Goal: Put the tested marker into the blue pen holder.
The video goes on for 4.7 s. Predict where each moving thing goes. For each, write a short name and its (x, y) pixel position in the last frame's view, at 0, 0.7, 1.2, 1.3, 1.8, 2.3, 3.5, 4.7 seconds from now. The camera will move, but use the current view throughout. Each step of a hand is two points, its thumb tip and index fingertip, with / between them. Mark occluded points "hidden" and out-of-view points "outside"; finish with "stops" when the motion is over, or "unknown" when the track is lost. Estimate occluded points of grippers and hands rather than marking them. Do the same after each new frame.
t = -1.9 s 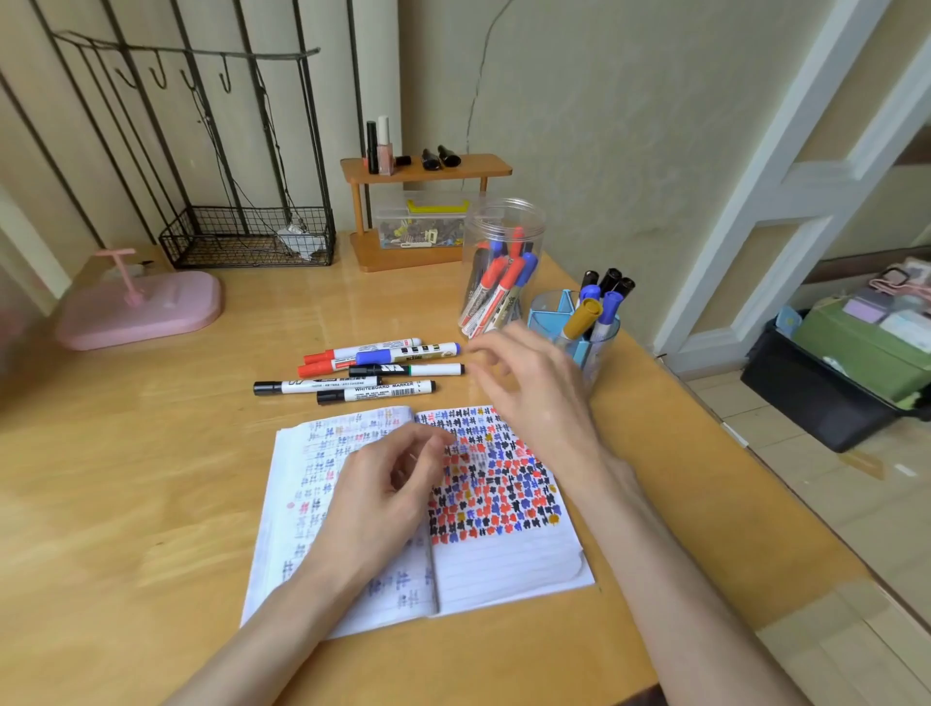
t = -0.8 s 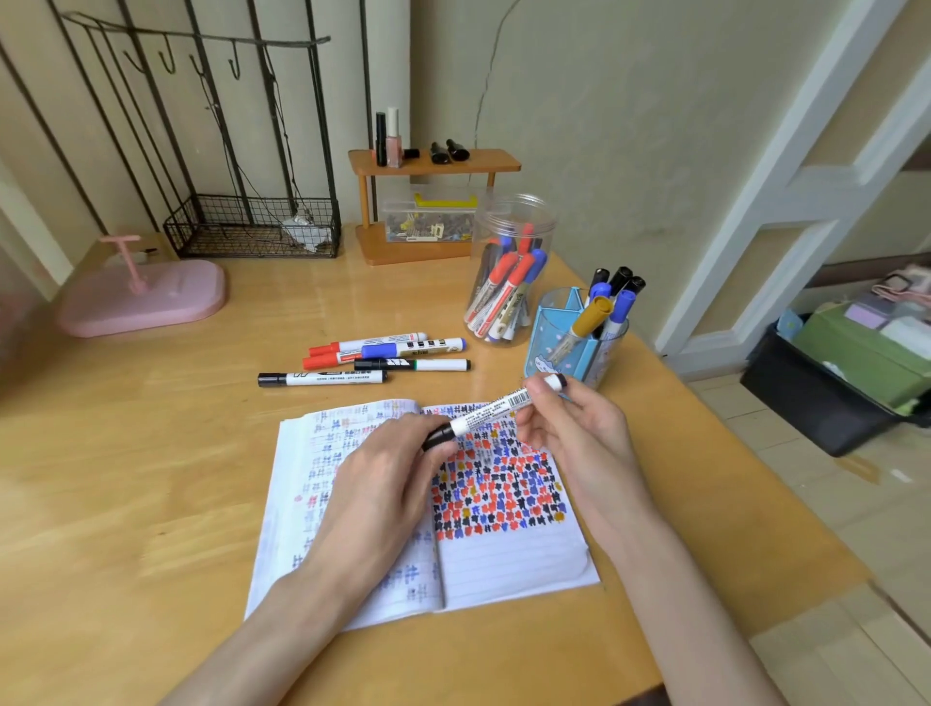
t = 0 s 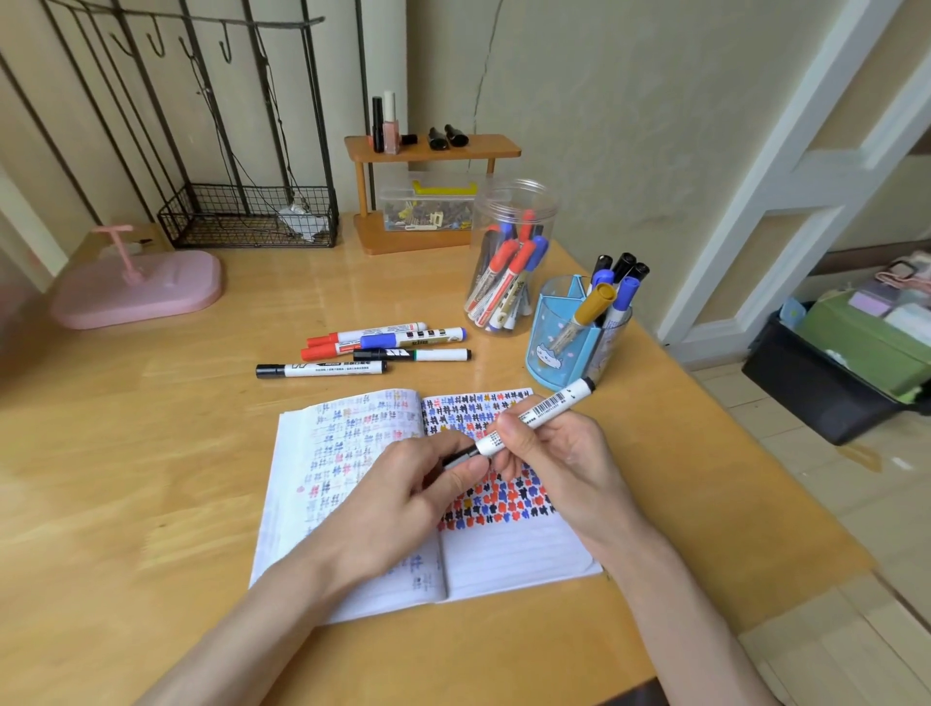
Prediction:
white whiteboard marker with black cap: (521, 422) (529, 417) (531, 419) (530, 418) (535, 418) (538, 418) (647, 455) (638, 462)
left hand: (489, 459)/(490, 488) (489, 458)/(460, 482) (502, 461)/(483, 495) (498, 466)/(479, 490) (498, 454)/(471, 486) (498, 447)/(476, 494) (469, 443)/(489, 438) (455, 438)/(468, 428)
right hand: (500, 421)/(491, 442) (509, 405)/(503, 447) (511, 408)/(503, 442) (508, 405)/(505, 445) (513, 404)/(507, 440) (518, 404)/(507, 438) (595, 462)/(602, 472) (583, 477)/(592, 487)

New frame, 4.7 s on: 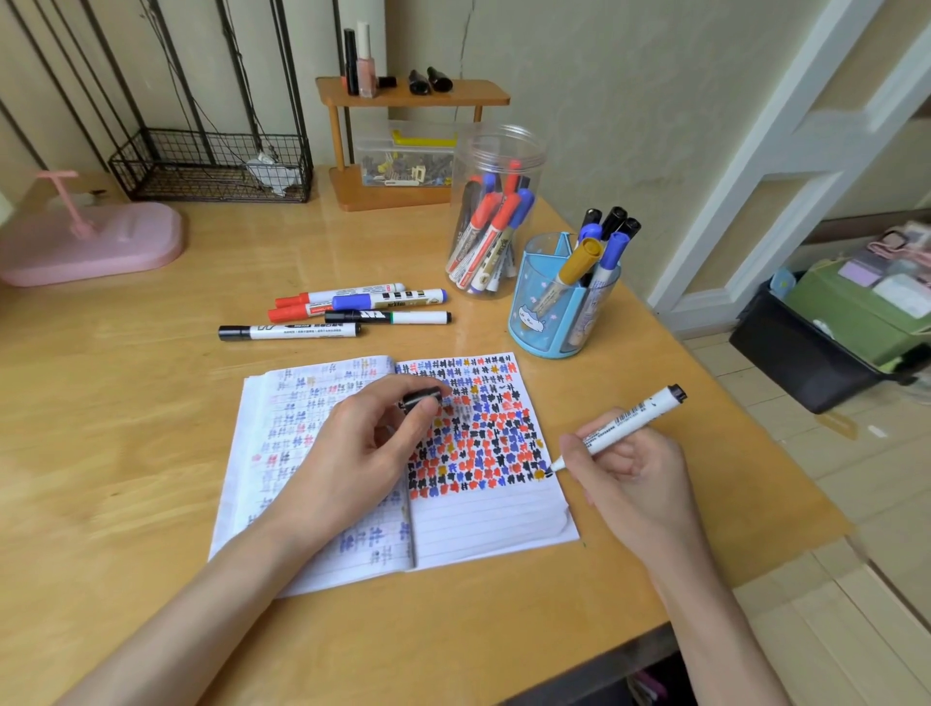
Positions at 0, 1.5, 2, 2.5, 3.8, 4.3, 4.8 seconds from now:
white whiteboard marker with black cap: (620, 428) (558, 415) (524, 426) (508, 433) (485, 396) (524, 306) (596, 190)
left hand: (429, 403)/(444, 392) (452, 431)/(446, 410) (453, 433)/(449, 414) (441, 430)/(451, 412) (444, 417)/(435, 392) (436, 393)/(421, 378) (435, 395)/(425, 385)
right hand: (563, 444)/(573, 454) (549, 413)/(529, 407) (521, 438)/(519, 420) (507, 448)/(504, 424) (456, 404)/(461, 376) (510, 299)/(543, 231) (597, 174)/(646, 123)

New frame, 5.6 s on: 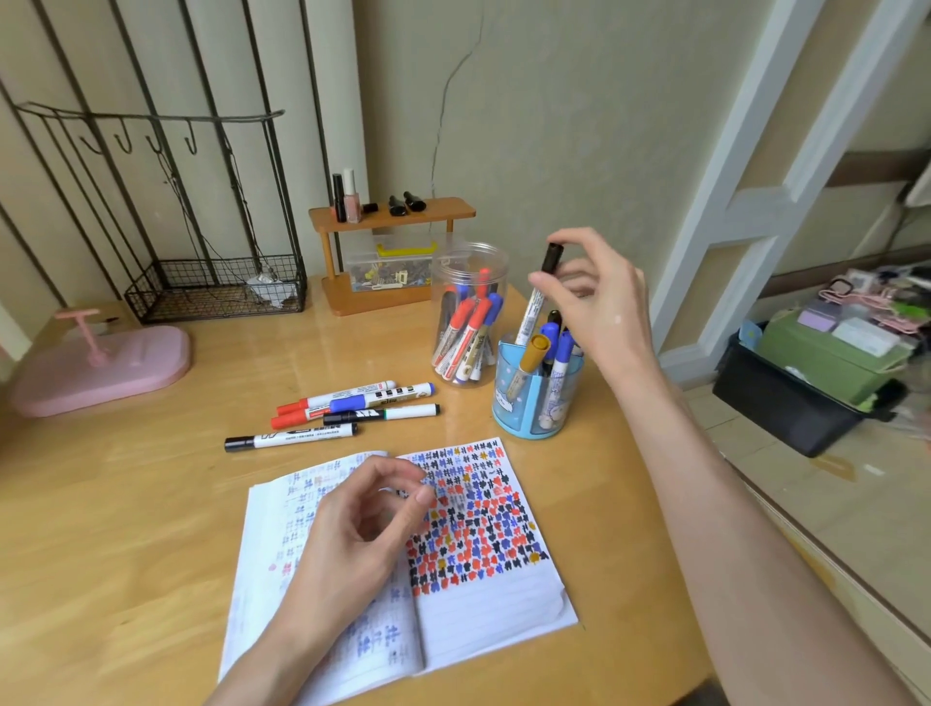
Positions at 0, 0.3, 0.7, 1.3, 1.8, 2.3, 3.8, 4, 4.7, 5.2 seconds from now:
white whiteboard marker with black cap: (535, 297) (579, 277) (574, 283) (552, 338) hidden hidden hidden hidden hidden hidden
black-and-white marker with green band: (381, 413) (381, 413) (381, 413) (381, 413) (381, 413) (378, 418) (470, 455) stops
left hand: (430, 493)/(427, 484) (429, 495)/(428, 488) (427, 496)/(425, 487) (427, 495)/(428, 488) (421, 482)/(423, 483) (389, 471)/(400, 478) (424, 499)/(427, 502) (420, 500)/(420, 503) (424, 493)/(418, 529) (434, 504)/(417, 507)
right hand: (533, 276)/(551, 242) (577, 252)/(593, 219) (577, 257)/(580, 226) (565, 274)/(555, 304) (465, 306)/(472, 290) (391, 423)/(394, 399) (457, 443)/(454, 469) (444, 454)/(446, 471) (447, 461)/(448, 466) (445, 458)/(445, 487)

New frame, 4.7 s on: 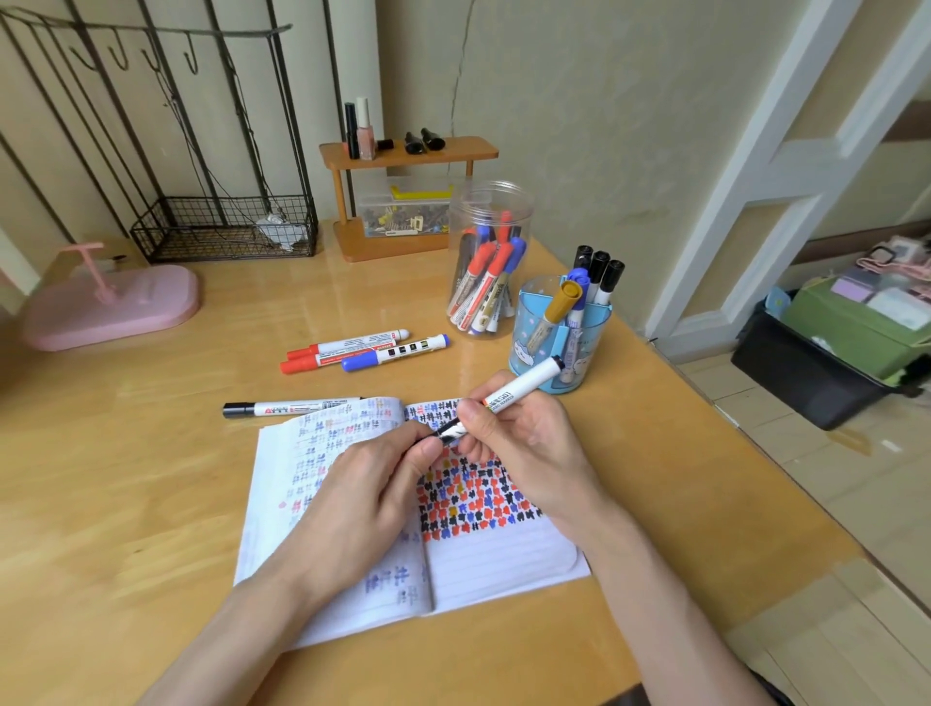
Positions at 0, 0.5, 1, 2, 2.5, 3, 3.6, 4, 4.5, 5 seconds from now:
black-and-white marker with green band: (495, 403) (488, 402) (544, 401) (493, 490) (491, 494) (494, 492) (532, 432) (502, 431) (501, 440) (519, 433)
left hand: (438, 440)/(430, 476) (448, 452)/(429, 455) (436, 448)/(431, 469) (423, 437)/(419, 464) (426, 440)/(417, 468) (433, 449)/(425, 461) (430, 458)/(431, 439) (427, 453)/(428, 436) (435, 451)/(443, 435) (456, 463)/(463, 454)
right hand: (463, 409)/(463, 414) (460, 406)/(460, 436) (518, 399)/(513, 410) (451, 499)/(456, 507) (449, 506)/(455, 516) (452, 502)/(458, 514) (489, 430)/(495, 430) (496, 419)/(490, 430) (477, 435)/(470, 436) (496, 431)/(486, 430)

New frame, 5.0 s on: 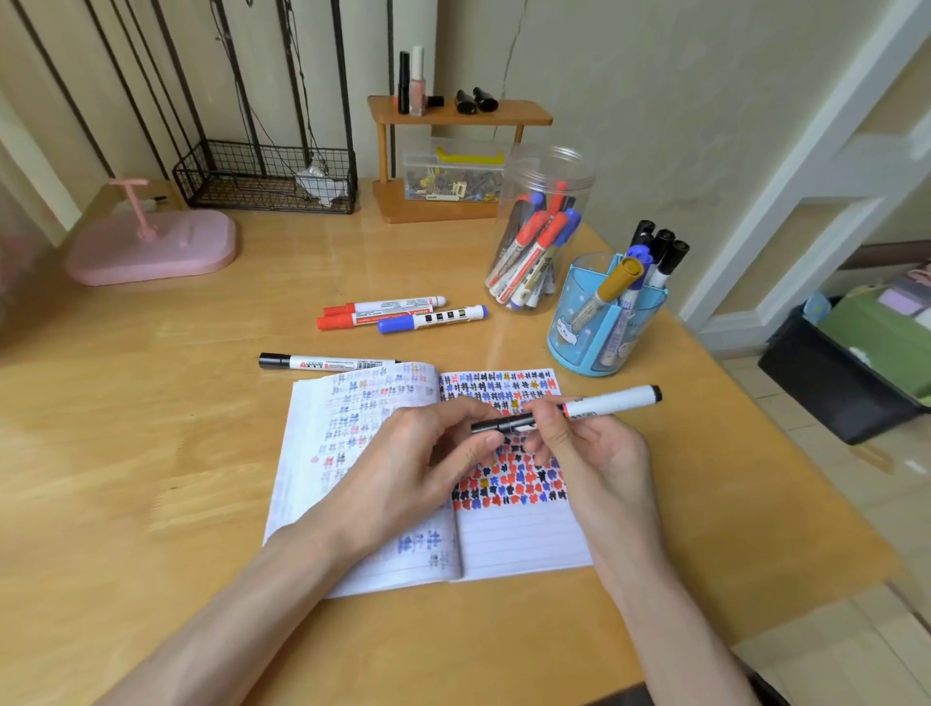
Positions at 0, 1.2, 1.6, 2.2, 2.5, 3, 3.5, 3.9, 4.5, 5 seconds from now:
black-and-white marker with green band: (567, 410) outside hidden hidden hidden hidden hidden hidden hidden hidden
white marker with black cap and red logo: (329, 364) (329, 364) (329, 364) (329, 364) (329, 364) (337, 348) (465, 370) (504, 391) (531, 391) (524, 382)
left hand: (496, 435)/(502, 427) (799, 603)/(788, 572) (783, 572)/(785, 542) (457, 415)/(481, 411) (412, 399)/(408, 383) (411, 399)/(396, 382) (427, 396)/(409, 372) (467, 425)/(453, 409) (465, 423)/(466, 444) (467, 418)/(470, 432)
right hand: (543, 407)/(530, 405) outside outside (519, 407)/(505, 400) (431, 372)/(413, 358) (390, 350)/(395, 340) (516, 333)/(515, 326) (469, 379)/(465, 397) (486, 393)/(485, 412) (487, 387)/(485, 400)

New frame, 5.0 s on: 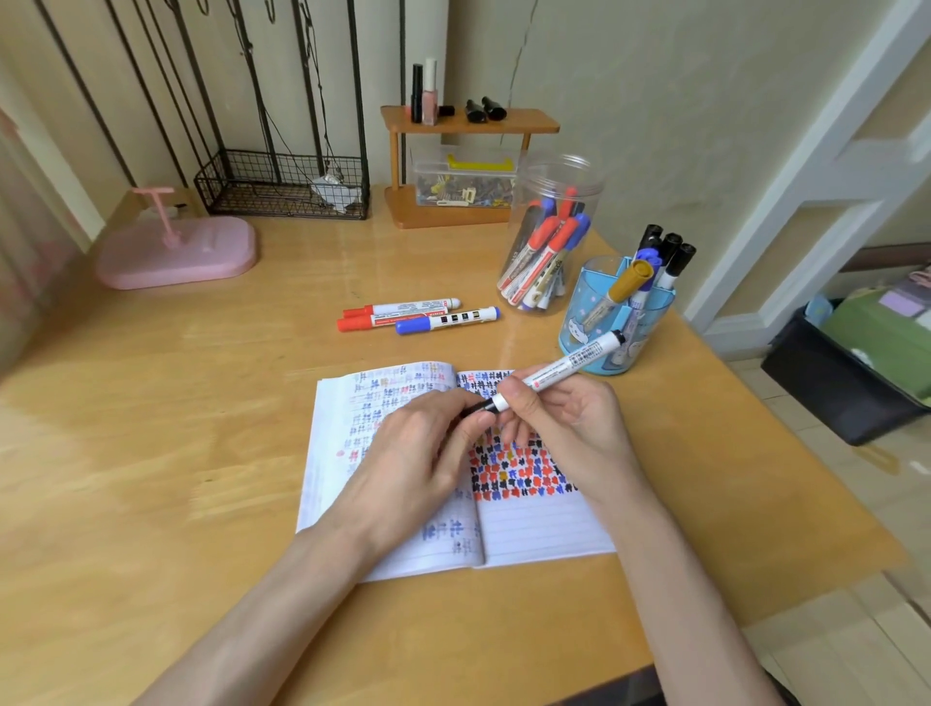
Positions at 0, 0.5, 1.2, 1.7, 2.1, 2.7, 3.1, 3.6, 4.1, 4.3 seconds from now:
white marker with black cap and red logo: (543, 377) (544, 380) (581, 408) (546, 456) (548, 456) (544, 457) (597, 436) (588, 403) (555, 417) (551, 413)
left hand: (488, 412)/(489, 426) (496, 418)/(499, 441) (473, 416)/(468, 431) (474, 421)/(467, 430) (474, 426)/(466, 433) (477, 423)/(470, 433) (466, 419)/(477, 401) (470, 429)/(469, 411) (475, 427)/(479, 413) (473, 424)/(478, 411)
right hand: (506, 383)/(504, 395) (508, 386)/(506, 417) (532, 413)/(534, 432) (502, 463)/(505, 480) (505, 464)/(507, 471) (499, 462)/(504, 469) (550, 429)/(546, 437) (540, 396)/(538, 403) (518, 416)/(512, 413) (546, 398)/(509, 414)

